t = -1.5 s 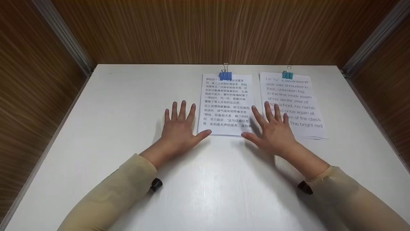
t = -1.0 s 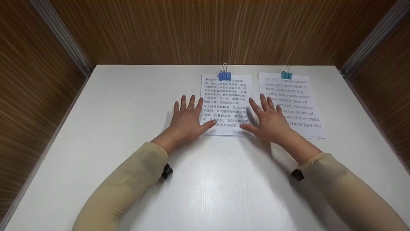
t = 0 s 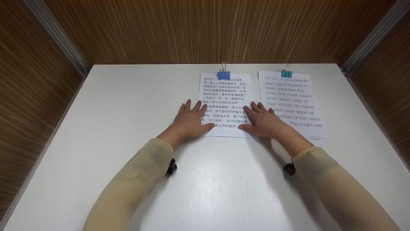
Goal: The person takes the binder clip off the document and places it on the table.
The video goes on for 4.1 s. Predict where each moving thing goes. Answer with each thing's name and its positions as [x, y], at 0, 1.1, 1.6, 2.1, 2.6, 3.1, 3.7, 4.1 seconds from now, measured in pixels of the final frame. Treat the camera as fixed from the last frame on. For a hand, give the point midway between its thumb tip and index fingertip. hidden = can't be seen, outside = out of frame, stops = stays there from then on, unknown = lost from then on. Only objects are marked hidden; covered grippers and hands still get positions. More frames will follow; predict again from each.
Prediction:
white document with Chinese text: [225, 104] [225, 108] [223, 115] [223, 123] [223, 130] [224, 135] [224, 138] [224, 139]
blue binder clip: [224, 74] [222, 78] [220, 84] [219, 90] [220, 95] [220, 99] stops
left hand: [213, 113] [213, 118] [211, 127] [210, 135] [210, 143] [210, 148] [210, 152] [210, 152]

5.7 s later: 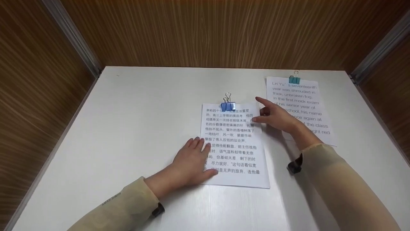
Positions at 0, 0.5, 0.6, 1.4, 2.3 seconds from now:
left hand: [217, 156] [217, 156] [217, 156] [217, 156] [209, 113]

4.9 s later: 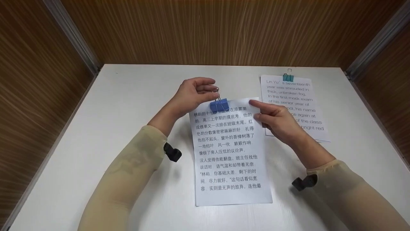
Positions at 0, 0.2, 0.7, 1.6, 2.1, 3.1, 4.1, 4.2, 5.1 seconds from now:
blue binder clip: [218, 105] [218, 102] [198, 94] [151, 106] [143, 115] [138, 119] [139, 130] stops
left hand: [221, 88] [219, 85] [197, 79] [149, 92] [142, 101] [138, 104] [164, 107] [178, 114] [219, 154]
right hand: [255, 108] [254, 108] [256, 108] [258, 107] [259, 107] [258, 107] [258, 106] [256, 105] [253, 136]

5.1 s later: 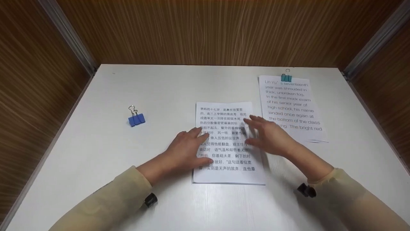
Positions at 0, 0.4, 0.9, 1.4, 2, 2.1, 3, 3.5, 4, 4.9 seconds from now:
white document with Chinese text: [226, 141] [226, 140] [216, 133] [198, 130] [183, 130] stops
English document with teal clip: [291, 108] [291, 108] [291, 108] [291, 108] [291, 108] [291, 108] [291, 108] [291, 108] [291, 107] [283, 110]
left hand: [214, 146] [215, 152] [205, 146] [187, 141] [173, 142] unknown
right hand: [248, 129] [251, 157] [241, 148] [222, 143] [207, 143] [206, 143] [253, 127] [296, 123] [301, 127] [294, 131]

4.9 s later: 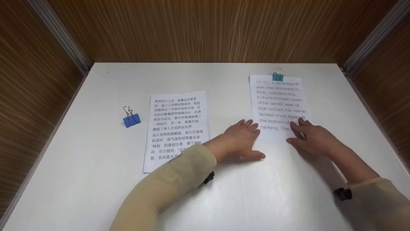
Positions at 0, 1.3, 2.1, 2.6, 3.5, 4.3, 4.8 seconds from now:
English document with teal clip: [281, 108] [250, 129] stops
left hand: [265, 141] [231, 169] [231, 172] [231, 109] [226, 99] [231, 98] [231, 99]
right hand: [292, 130] [265, 154] [263, 158] stops

